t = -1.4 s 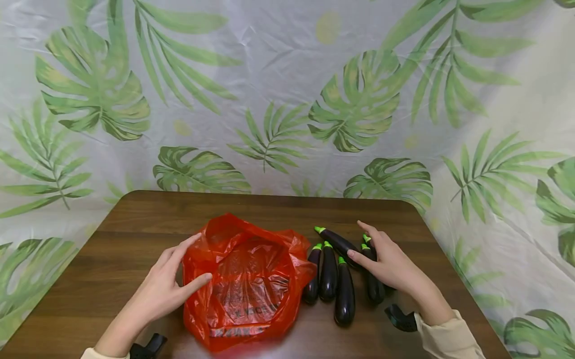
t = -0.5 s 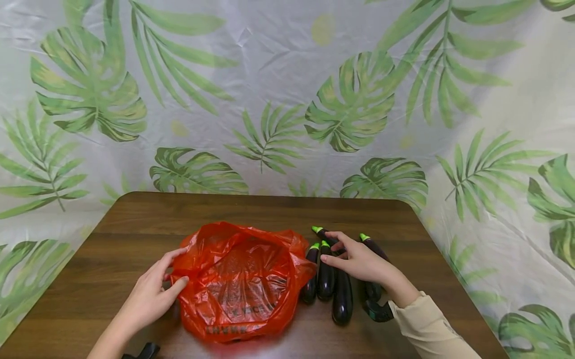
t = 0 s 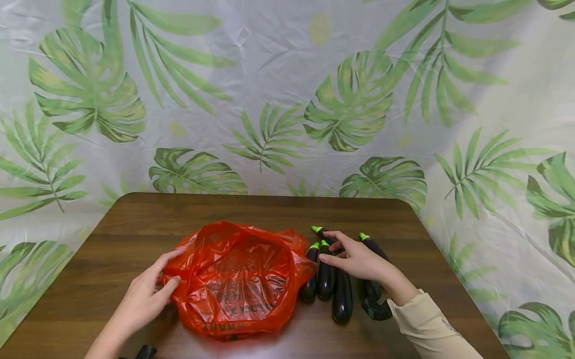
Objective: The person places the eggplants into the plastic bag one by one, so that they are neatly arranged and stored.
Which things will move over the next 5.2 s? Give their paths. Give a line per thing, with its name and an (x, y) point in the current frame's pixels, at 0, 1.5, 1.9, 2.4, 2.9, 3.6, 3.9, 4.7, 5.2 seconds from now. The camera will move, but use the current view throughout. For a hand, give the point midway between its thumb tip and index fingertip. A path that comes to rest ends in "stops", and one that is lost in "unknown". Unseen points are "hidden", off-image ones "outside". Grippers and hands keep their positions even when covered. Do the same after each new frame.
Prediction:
dark purple eggplant: (309, 275) (309, 275) (309, 275) (306, 272) (306, 273) (307, 268) (310, 265) (325, 242) (308, 231)
left hand: (189, 262) (176, 270) (185, 266) (187, 266) (184, 266) (185, 267) (186, 266) (190, 266) (191, 266)
right hand: (324, 244) (308, 245) (305, 245) (301, 247) (301, 251) (303, 245) (307, 240) (326, 218) (310, 208)

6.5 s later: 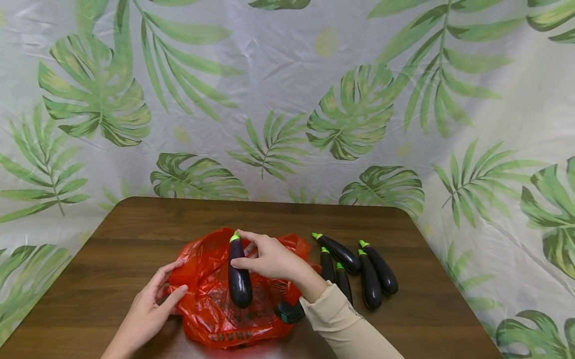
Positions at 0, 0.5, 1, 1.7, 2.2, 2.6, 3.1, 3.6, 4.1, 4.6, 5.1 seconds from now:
dark purple eggplant: (239, 272) (228, 285) (222, 293) (220, 297) stops
right hand: (239, 246) (227, 259) (222, 267) (220, 270) (217, 271) (218, 270) (217, 267) (224, 260) (247, 246) (282, 229) (315, 231)

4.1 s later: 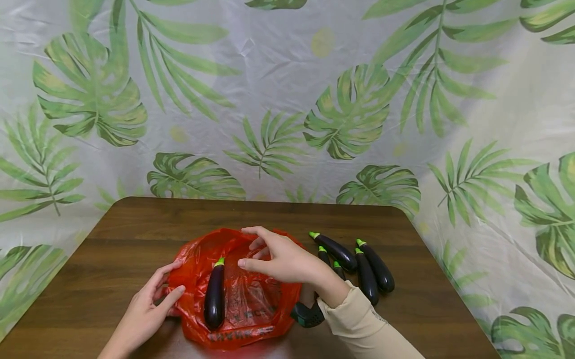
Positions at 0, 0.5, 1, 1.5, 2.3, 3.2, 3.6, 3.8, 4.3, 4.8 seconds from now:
right hand: (245, 245) (279, 228) (312, 230) (328, 239) (329, 250) (321, 251) (318, 252) (317, 254) (314, 262) (312, 263)

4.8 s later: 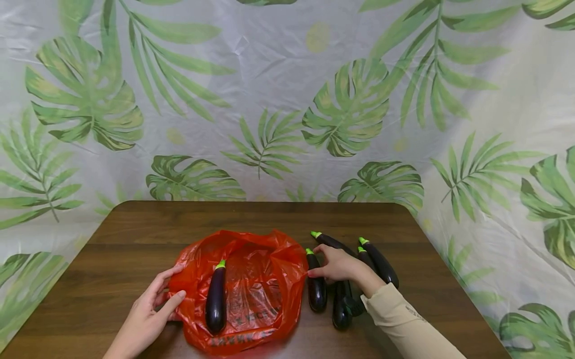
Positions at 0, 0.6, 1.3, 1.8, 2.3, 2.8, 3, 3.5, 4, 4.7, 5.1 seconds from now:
dark purple eggplant: (316, 282) (316, 282) (320, 272) (321, 252) (315, 242) (307, 241) (303, 240) (290, 245) (273, 255) (255, 270) (244, 276)
right hand: (314, 263) (314, 263) (320, 249) (322, 235) (317, 223) (310, 221) (305, 220) (291, 223) (274, 234) (255, 247) (244, 254)

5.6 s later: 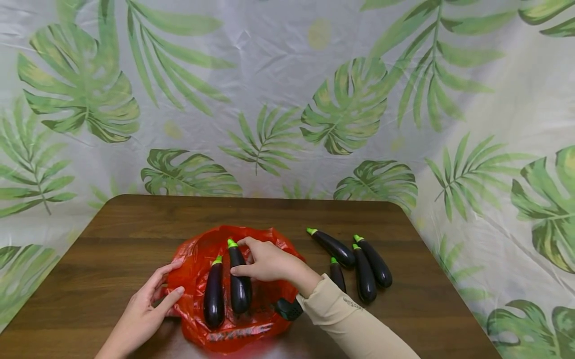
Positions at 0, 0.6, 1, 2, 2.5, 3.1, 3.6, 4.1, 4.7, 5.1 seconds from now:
dark purple eggplant: (239, 278) (246, 281) (241, 287) (232, 296) stops
right hand: (239, 256) (244, 261) (241, 265) (232, 275) (232, 276) (232, 271) (233, 265) (244, 259) (256, 254) (262, 251)

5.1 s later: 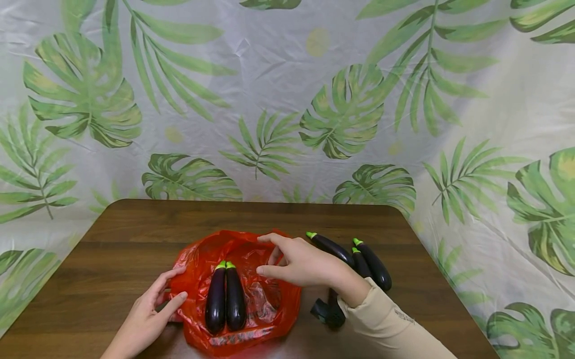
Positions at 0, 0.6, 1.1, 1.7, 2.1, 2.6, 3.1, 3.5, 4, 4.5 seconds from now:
right hand: (261, 254) (279, 247) (299, 245) (318, 247) (327, 252) (334, 259) (334, 264) (331, 266) (332, 266) (329, 273)

